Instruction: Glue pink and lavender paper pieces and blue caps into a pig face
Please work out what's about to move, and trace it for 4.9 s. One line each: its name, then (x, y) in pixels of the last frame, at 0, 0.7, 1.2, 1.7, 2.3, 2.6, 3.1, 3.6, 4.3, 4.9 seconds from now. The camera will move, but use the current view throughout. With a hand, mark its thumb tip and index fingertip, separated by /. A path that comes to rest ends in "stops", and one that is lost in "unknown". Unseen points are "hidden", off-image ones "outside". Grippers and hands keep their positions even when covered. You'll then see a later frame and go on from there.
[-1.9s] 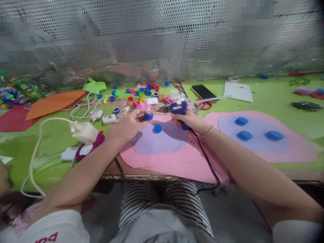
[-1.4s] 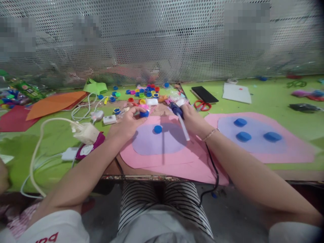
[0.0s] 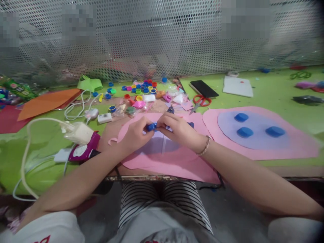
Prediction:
dark blue hot glue gun: (171, 122) (171, 122) (171, 122) (171, 122) (171, 122) (171, 122) (171, 122) (171, 122) (170, 119) (172, 110)
blue plastic cap: (152, 126) (152, 125) (148, 121) (151, 123) (151, 125) (153, 126) (155, 124) (145, 116) (141, 115) (140, 113)
left hand: (151, 131)/(152, 127) (153, 128)/(151, 127) (150, 120)/(152, 117) (152, 122)/(152, 118) (150, 128)/(157, 122) (154, 130)/(159, 123) (159, 129)/(157, 121) (147, 115)/(145, 111) (144, 114)/(141, 111) (139, 110)/(136, 109)
right hand: (158, 128)/(159, 129) (159, 127)/(157, 130) (187, 106)/(182, 105) (160, 124)/(159, 123) (159, 125)/(161, 127) (160, 124)/(160, 127) (165, 121)/(164, 125) (187, 105)/(183, 106) (178, 125)/(175, 116) (173, 116)/(174, 118)

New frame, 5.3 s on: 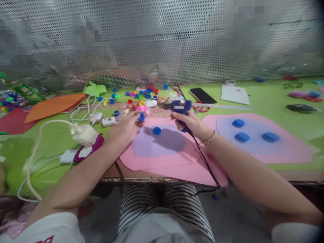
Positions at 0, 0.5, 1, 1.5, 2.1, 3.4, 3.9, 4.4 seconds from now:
dark blue hot glue gun: (181, 107) (175, 113) stops
right hand: (173, 113)/(174, 119) (166, 120)/(171, 125) (165, 122)/(172, 127) (165, 121)/(172, 127) stops

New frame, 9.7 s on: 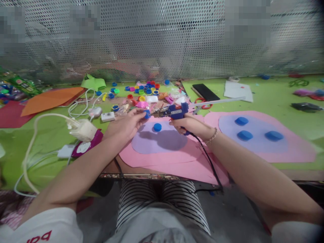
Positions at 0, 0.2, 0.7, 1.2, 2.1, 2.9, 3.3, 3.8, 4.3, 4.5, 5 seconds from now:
right hand: (170, 124)/(181, 128) (170, 124)/(181, 128) (171, 123)/(179, 125) (171, 123)/(177, 125) (170, 122)/(174, 126) (169, 120)/(176, 125) (168, 121)/(177, 126) (169, 121)/(176, 125) (170, 121)/(177, 125) stops

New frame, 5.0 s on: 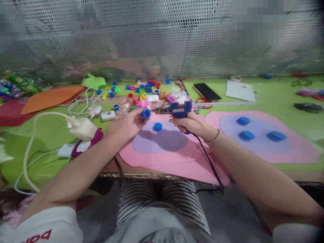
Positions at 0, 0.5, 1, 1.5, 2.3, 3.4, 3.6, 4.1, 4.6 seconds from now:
dark blue hot glue gun: (181, 108) (181, 108) (181, 108) (183, 108) (183, 108) (191, 101) (188, 101) (179, 105) (179, 104)
blue plastic cap: (146, 113) (145, 113) (145, 113) (146, 114) (146, 115) (152, 116) (162, 129) (173, 136) (175, 134)
left hand: (144, 109)/(143, 109) (143, 109)/(142, 108) (142, 108)/(141, 108) (141, 111)/(141, 107) (144, 111)/(143, 109) (152, 118)/(153, 112) (162, 132)/(165, 125) (175, 140)/(177, 135) (177, 139)/(178, 135)
right hand: (171, 121)/(180, 126) (171, 122)/(183, 127) (172, 122)/(183, 126) (172, 122)/(183, 126) (173, 122)/(184, 127) (180, 108)/(181, 109) (177, 109)/(178, 109) (170, 112)/(173, 115) (170, 111)/(172, 114)

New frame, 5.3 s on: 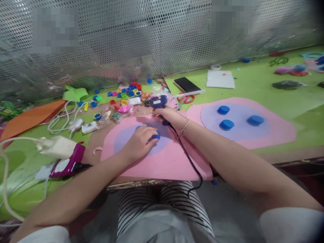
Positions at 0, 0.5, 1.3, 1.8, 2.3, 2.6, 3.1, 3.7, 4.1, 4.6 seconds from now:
dark blue hot glue gun: (159, 102) (159, 102) (159, 102) (160, 102) (160, 103) (159, 103) (180, 114) (175, 115) stops
left hand: (158, 140)/(160, 136) (160, 142)/(161, 138) (160, 141)/(161, 137) (146, 139)/(159, 131) (150, 139)/(160, 139) (151, 141)/(160, 140) (148, 142)/(158, 141) stops
right hand: (153, 113)/(154, 112) (153, 113)/(155, 112) (152, 113)/(154, 113) (154, 113)/(156, 113) (153, 113)/(156, 112) (153, 113)/(156, 112) (185, 119)/(190, 120) (181, 121)/(187, 123) (179, 122)/(187, 123) (178, 120)/(186, 122)

